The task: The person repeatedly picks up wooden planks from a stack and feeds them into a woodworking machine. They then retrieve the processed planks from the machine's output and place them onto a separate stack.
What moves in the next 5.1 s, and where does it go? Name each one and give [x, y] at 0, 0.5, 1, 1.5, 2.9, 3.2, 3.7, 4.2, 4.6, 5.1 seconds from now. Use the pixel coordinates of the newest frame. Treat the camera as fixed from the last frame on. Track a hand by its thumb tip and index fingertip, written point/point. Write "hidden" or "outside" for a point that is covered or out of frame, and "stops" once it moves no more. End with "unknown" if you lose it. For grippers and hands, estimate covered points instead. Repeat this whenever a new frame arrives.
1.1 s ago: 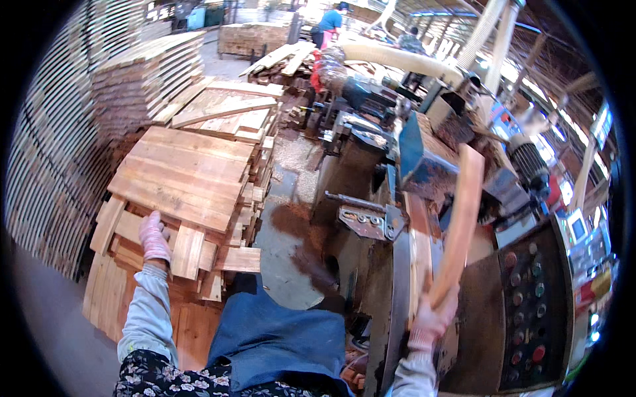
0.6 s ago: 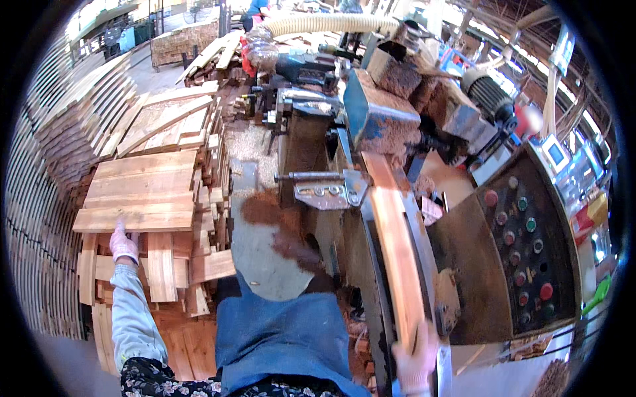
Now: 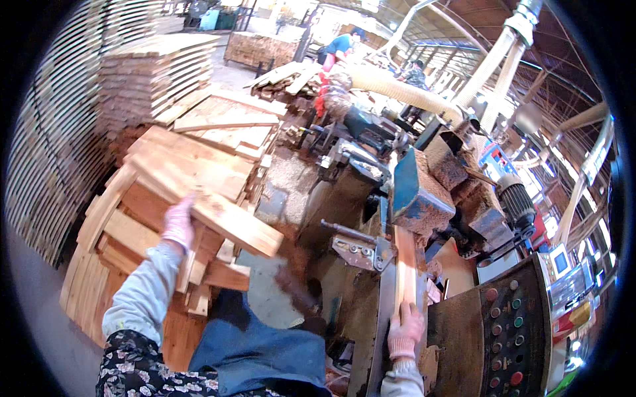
light wooden plank: [199, 211] [380, 290] [403, 309] [400, 258] hidden hidden hidden hidden hidden hidden
light wooden plank: [203, 200] [396, 287] [461, 323] [415, 283] [396, 243] hidden hidden hidden hidden hidden
tan wooden plank: [189, 167] [189, 167] [185, 173] [188, 199] [385, 348] [400, 300] [403, 259] hidden hidden hidden
tan wooden plank: [199, 151] [199, 151] [198, 157] [191, 180] [403, 352] [463, 294] [427, 278] [400, 304] [399, 288] hidden
pale long wooden plank: [191, 263] [191, 263] [191, 263] [191, 263] [191, 263] [196, 209] [128, 175] [138, 208] [278, 250] [393, 342]
pale narrow wooden plank: [105, 206] [105, 206] [105, 206] [105, 206] [105, 206] [105, 206] [120, 173] [133, 204] [294, 244] [414, 345]
left hand: [190, 194]/[195, 194] [376, 310]/[377, 301] [218, 168]/[212, 146] [186, 195]/[191, 161] [267, 237]/[251, 223] [196, 230]/[183, 196] [127, 201]/[111, 177] [143, 198]/[145, 205] [290, 253]/[291, 237] [197, 234]/[173, 215]
right hand: [394, 318]/[406, 304] [366, 382]/[404, 355] [403, 377]/[434, 371] [388, 356]/[418, 337] outside [410, 358]/[438, 353] [401, 346]/[420, 337] [393, 359]/[407, 349] [359, 312]/[375, 282] outside

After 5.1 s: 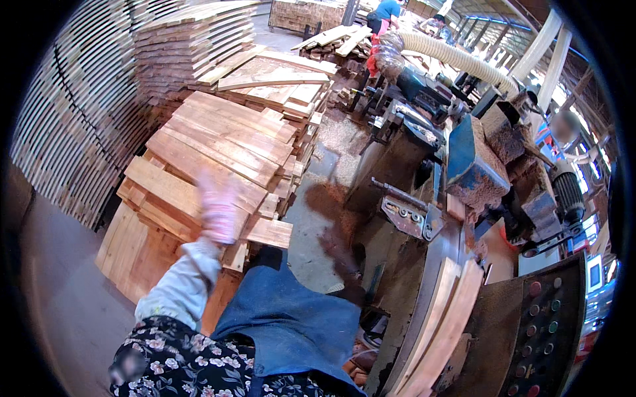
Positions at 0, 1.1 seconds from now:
pale narrow wooden plank: [449, 330] [443, 300]
wide wooden planks: [179, 194] [206, 168]
left hand: [238, 186]/[215, 168] [190, 154]/[189, 159]
right hand: [392, 395]/[429, 389] [409, 372]/[429, 355]

